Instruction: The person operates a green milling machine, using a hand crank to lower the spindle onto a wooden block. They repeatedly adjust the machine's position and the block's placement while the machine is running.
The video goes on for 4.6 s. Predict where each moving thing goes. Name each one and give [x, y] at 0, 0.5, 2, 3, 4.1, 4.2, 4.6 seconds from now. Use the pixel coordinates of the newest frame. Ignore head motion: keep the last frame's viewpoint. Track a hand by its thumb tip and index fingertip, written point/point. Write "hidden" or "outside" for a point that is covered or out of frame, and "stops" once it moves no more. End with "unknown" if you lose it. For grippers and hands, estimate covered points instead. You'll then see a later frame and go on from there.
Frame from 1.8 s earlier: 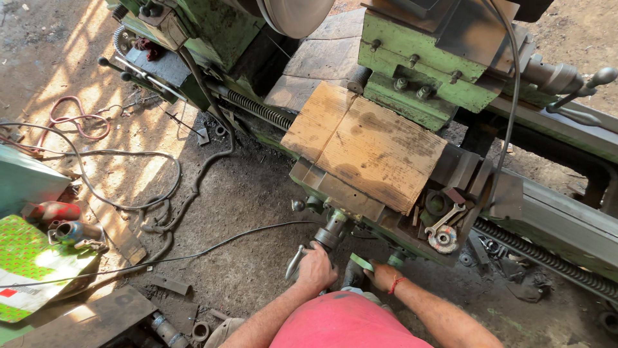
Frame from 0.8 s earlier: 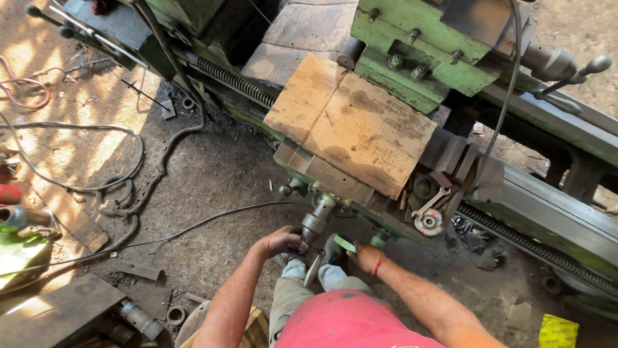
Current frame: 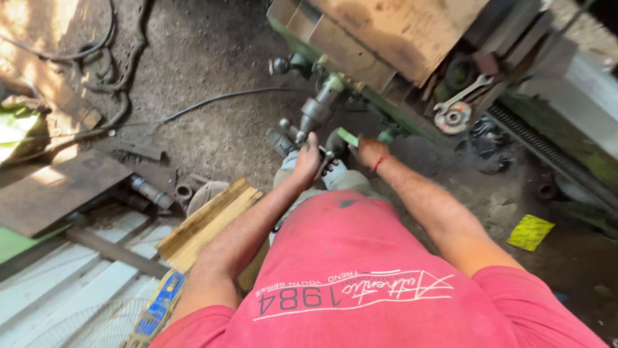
left hand: [313, 129]/[318, 144] [316, 155]/[299, 143] [278, 130]/[281, 123] [293, 133]/[284, 122] [309, 148]/[298, 132] [308, 148]/[300, 133] [303, 144]/[309, 137]

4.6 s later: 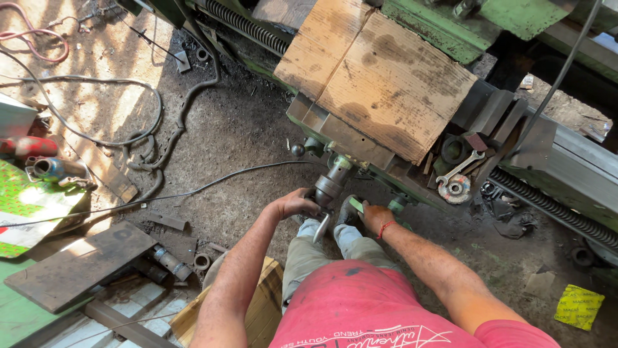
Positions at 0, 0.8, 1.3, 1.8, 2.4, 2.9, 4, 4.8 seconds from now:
left hand: [317, 210]/[322, 202] [330, 208]/[339, 224] [325, 207]/[337, 231] [320, 225]/[308, 194] [295, 214]/[299, 210] [292, 200]/[301, 195] [307, 202]/[305, 198] [326, 218]/[311, 208]

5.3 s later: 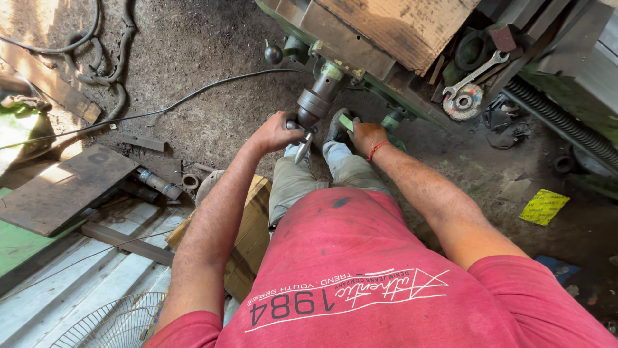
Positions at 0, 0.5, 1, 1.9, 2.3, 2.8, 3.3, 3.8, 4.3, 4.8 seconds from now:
left hand: [301, 136]/[303, 128] [297, 133]/[303, 130] [302, 133]/[306, 136] [294, 123]/[310, 144] [309, 163]/[289, 125] [283, 146]/[290, 137] [268, 128]/[276, 124] [272, 126]/[274, 119] [281, 128]/[273, 125] [316, 153]/[288, 120]

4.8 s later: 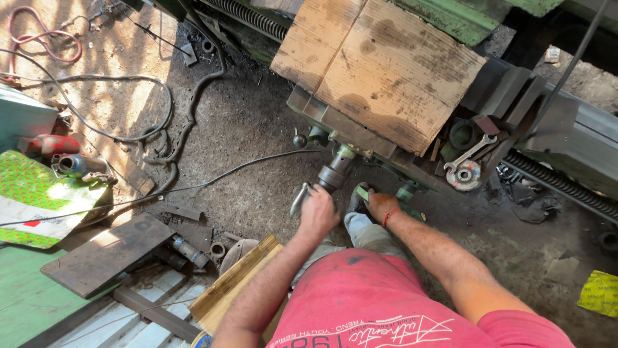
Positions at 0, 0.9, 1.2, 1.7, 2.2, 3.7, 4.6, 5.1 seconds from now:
left hand: [337, 211]/[314, 182] [336, 208]/[328, 200] [326, 203]/[327, 196] [318, 197]/[323, 195] [335, 200]/[344, 215] [311, 206]/[313, 202] [315, 191]/[307, 184] [326, 202]/[320, 189]

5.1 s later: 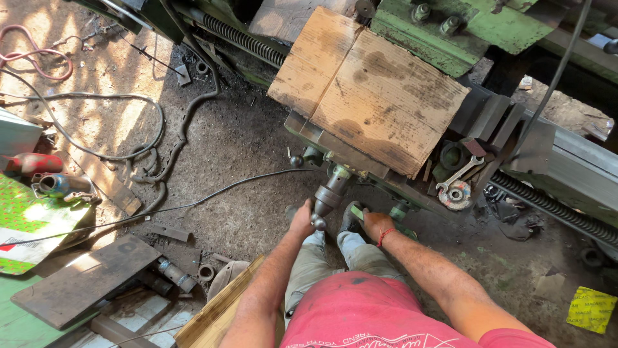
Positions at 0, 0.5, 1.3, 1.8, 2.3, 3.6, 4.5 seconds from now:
left hand: [318, 217]/[312, 203] [339, 216]/[339, 226] [329, 230]/[316, 227] [297, 214]/[306, 209] [295, 211]/[296, 210] [330, 212]/[329, 208] [359, 230]/[350, 239]

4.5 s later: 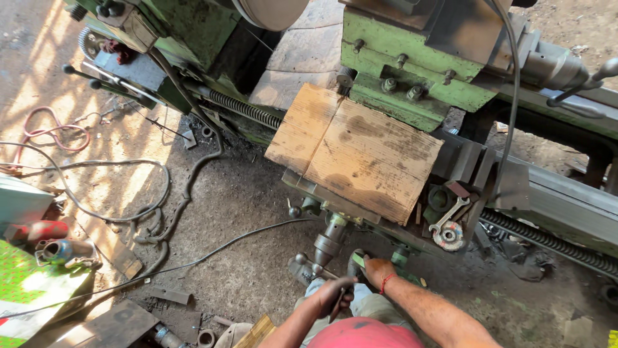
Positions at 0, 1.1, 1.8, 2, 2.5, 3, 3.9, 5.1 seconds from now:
left hand: [355, 280]/[347, 290] [299, 266]/[299, 268] [326, 271]/[321, 257] [337, 267]/[340, 263] [356, 270]/[352, 279] [318, 273]/[313, 257] [323, 270]/[315, 264] [297, 254]/[290, 254]

